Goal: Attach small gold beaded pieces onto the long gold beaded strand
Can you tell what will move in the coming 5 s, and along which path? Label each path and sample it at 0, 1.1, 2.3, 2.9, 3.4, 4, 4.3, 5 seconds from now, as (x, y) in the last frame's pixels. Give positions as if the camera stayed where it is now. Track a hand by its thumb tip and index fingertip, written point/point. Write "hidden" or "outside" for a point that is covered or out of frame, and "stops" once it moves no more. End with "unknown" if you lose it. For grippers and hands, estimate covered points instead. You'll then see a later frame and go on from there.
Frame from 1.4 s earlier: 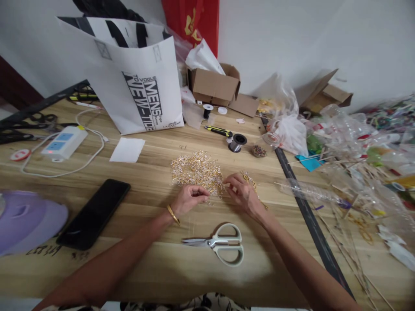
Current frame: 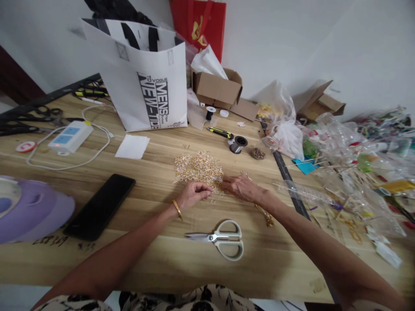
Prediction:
left hand: (212, 194)/(211, 193) (214, 191)/(212, 185) (219, 192)/(213, 193) (217, 192)/(211, 194) (218, 193)/(212, 194) (217, 193)/(211, 195) (215, 194)/(211, 193) (211, 186)/(208, 187)
right hand: (227, 188)/(228, 191) (222, 191)/(223, 196) (225, 182)/(222, 183) (216, 192)/(211, 192) (216, 190)/(214, 193) (216, 191)/(213, 194) (216, 192)/(213, 194) (216, 195)/(214, 191)

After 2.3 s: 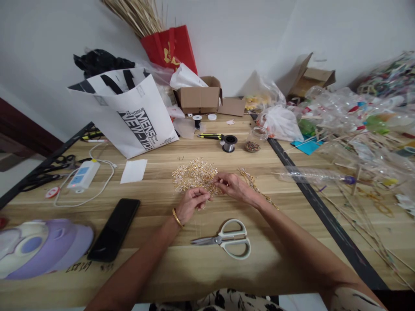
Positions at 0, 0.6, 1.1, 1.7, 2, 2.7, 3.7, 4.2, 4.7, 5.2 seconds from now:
left hand: (211, 195)/(208, 197) (209, 196)/(207, 198) (211, 197)/(208, 198) (210, 197)/(207, 199) (209, 197)/(206, 198) (204, 191)/(203, 193) (206, 193)/(203, 193) (211, 199)/(208, 198) (213, 199)/(210, 201) (210, 195)/(208, 197)
right hand: (217, 185)/(215, 185) (210, 196)/(206, 197) (209, 194)/(209, 197) (209, 195)/(209, 198) (209, 196)/(208, 198) (210, 198)/(208, 195) (212, 195)/(211, 197) (211, 200)/(209, 199) (212, 199)/(208, 193) (211, 198)/(209, 199)

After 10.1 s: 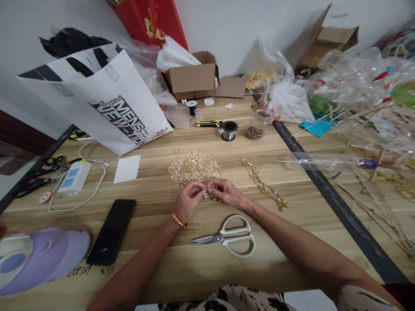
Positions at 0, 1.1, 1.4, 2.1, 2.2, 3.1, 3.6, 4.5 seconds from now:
right hand: (207, 191)/(208, 193) (207, 188)/(210, 191) (208, 189)/(209, 192) (208, 191)/(209, 193) (209, 191)/(210, 193) (210, 191)/(212, 194) (209, 194)/(209, 198) (210, 196)/(201, 187)

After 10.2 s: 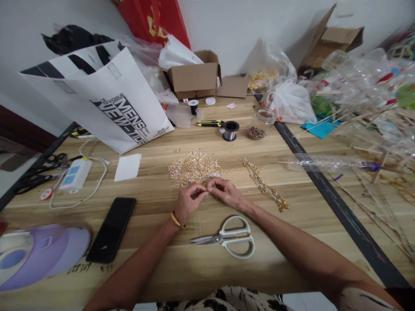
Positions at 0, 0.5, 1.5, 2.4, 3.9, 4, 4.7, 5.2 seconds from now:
left hand: (208, 193)/(207, 194) (208, 193)/(206, 192) (204, 188)/(202, 190) (204, 186)/(199, 188) (205, 189)/(201, 191) (206, 190)/(200, 192) (204, 189)/(206, 190) (208, 199)/(209, 196)
right hand: (208, 188)/(209, 193) (208, 189)/(209, 193) (209, 188)/(210, 190) (209, 192)/(210, 194) (213, 188)/(214, 190) (212, 191)/(212, 192) (212, 189)/(212, 191) (217, 182)/(216, 186)

